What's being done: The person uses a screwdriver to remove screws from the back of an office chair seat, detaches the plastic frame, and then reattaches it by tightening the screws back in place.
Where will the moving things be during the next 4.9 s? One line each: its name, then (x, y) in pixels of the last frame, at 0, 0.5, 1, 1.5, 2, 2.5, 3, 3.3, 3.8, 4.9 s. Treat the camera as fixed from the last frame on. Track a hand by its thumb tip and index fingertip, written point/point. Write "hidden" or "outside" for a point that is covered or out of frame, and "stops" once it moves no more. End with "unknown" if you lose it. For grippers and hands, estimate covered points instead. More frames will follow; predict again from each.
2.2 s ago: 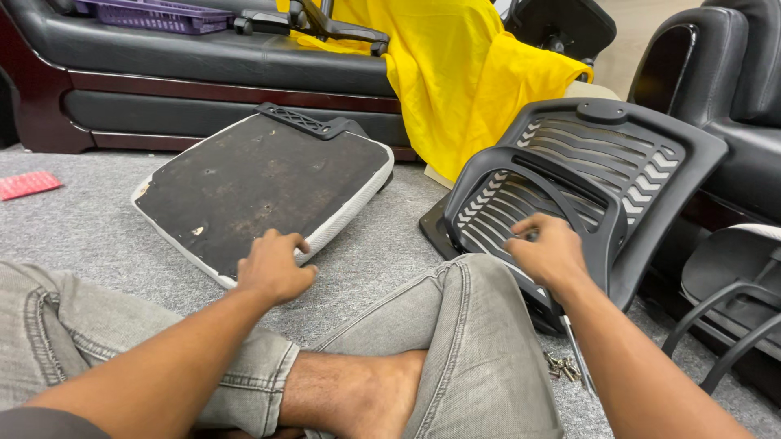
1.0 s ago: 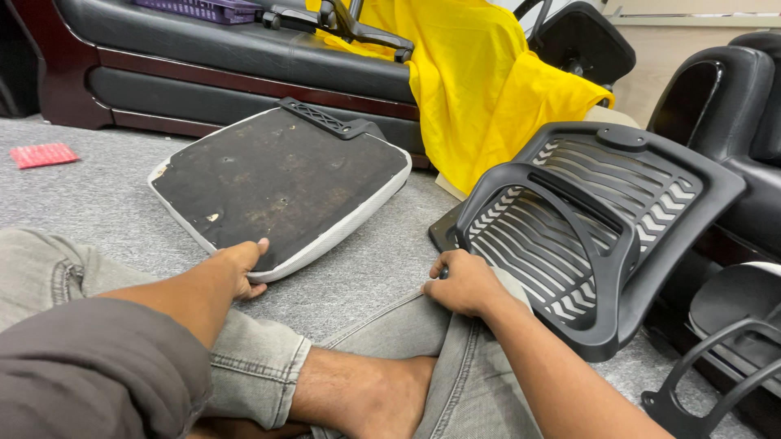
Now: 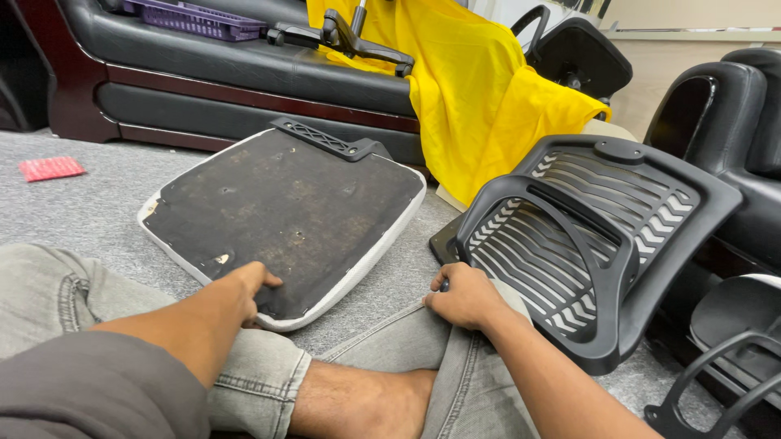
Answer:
grey chair seat with black underside and bracket: (283, 219) (282, 216) (282, 216) (282, 218) (282, 217) (279, 213) (284, 217) (296, 224) (297, 225) (302, 227)
black-handled screwdriver: (448, 289) (447, 289) (446, 291) (448, 292) (447, 291) (439, 263) (432, 236) (427, 219) (427, 232) (433, 197)
left hand: (279, 278)/(256, 293) (303, 273)/(264, 250) (349, 305)/(330, 269) (350, 288)/(353, 283) (364, 285)/(355, 277) (351, 282)/(355, 279) (353, 289)/(350, 284) (348, 311)/(337, 308) (345, 317)/(326, 324) (245, 229)/(224, 228)
right hand: (428, 301)/(439, 291) (428, 303)/(438, 292) (430, 301)/(438, 292) (433, 302)/(439, 291) (432, 300)/(438, 293) (403, 280)/(410, 270) (405, 245)/(398, 223) (413, 232)/(403, 205) (394, 233)/(402, 211) (391, 202)/(404, 186)

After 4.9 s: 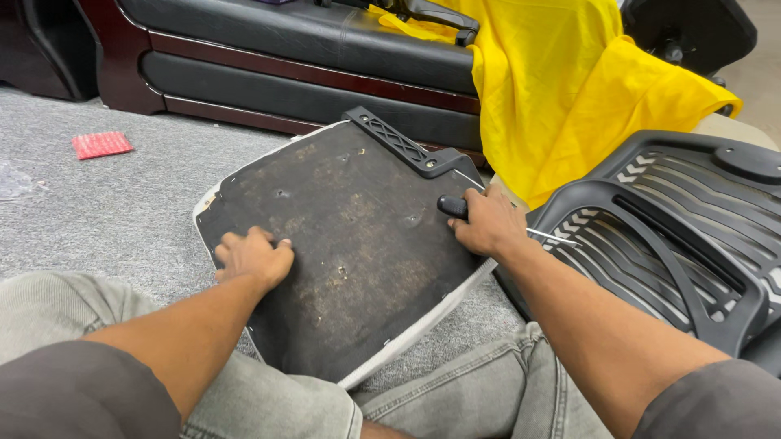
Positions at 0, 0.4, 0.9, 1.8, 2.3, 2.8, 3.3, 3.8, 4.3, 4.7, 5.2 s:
grey chair seat with black underside and bracket: (348, 244) (343, 256) (349, 264) (332, 234) (350, 227) (361, 216) (373, 207) (375, 210) (380, 215) (382, 204) (382, 207)
black-handled screwdriver: (500, 223) (497, 216) (484, 209) (505, 273) (528, 240) (540, 261) (554, 259) (554, 260) (553, 265) (551, 260) (570, 248)
left hand: (287, 245)/(265, 240) (255, 255)/(200, 268) (246, 253)/(215, 286) (223, 166)/(175, 203) (257, 154)/(195, 177) (268, 136)/(216, 155) (266, 123)/(222, 143) (315, 52)/outside (507, 52)/(445, 4) (601, 120)/(530, 55) (599, 124)/(529, 53)
right hand: (450, 225)/(466, 206) (449, 216)/(465, 197) (445, 208)/(463, 190) (482, 238)/(509, 237) (508, 214)/(532, 214) (508, 226)/(561, 226) (507, 241)/(574, 227) (510, 246)/(585, 224) (512, 250)/(584, 230) (518, 244)/(577, 232) (576, 188)/(599, 200)

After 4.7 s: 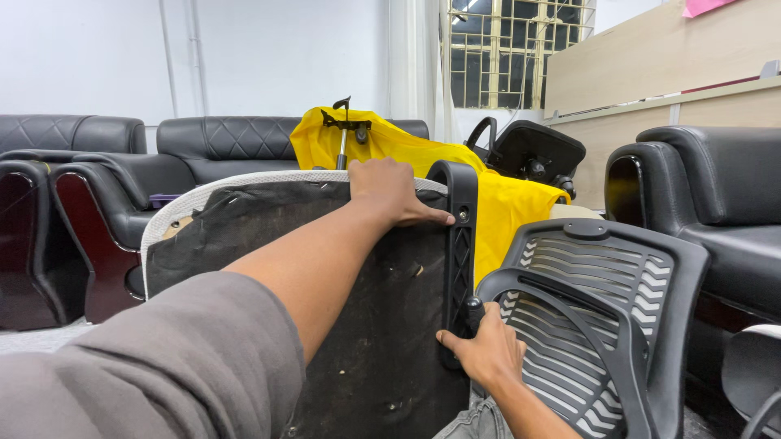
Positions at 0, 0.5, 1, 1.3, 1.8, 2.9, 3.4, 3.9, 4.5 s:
grey chair seat with black underside and bracket: (317, 327) (315, 330) (313, 331) (311, 328) (311, 333) (311, 332) (311, 333) (288, 335) (294, 337)
black-handled screwdriver: (473, 339) (473, 324) (492, 268) (522, 242) (515, 228) (511, 223) (508, 223) (469, 192) (481, 218)
left hand: (450, 227)/(396, 197) (449, 231)/(395, 196) (452, 233)/(393, 199) (444, 225)/(385, 196) (444, 226)/(384, 198) (444, 225)/(384, 199) (443, 225)/(383, 200) (423, 224)/(361, 199) (427, 223)/(364, 199)
right hand: (442, 332)/(487, 309) (456, 277)/(483, 281) (501, 235)/(534, 230) (529, 237)/(567, 225) (516, 228)/(559, 218) (513, 223)/(553, 209) (508, 222)/(546, 208) (460, 204)/(476, 178) (476, 212)/(475, 217)

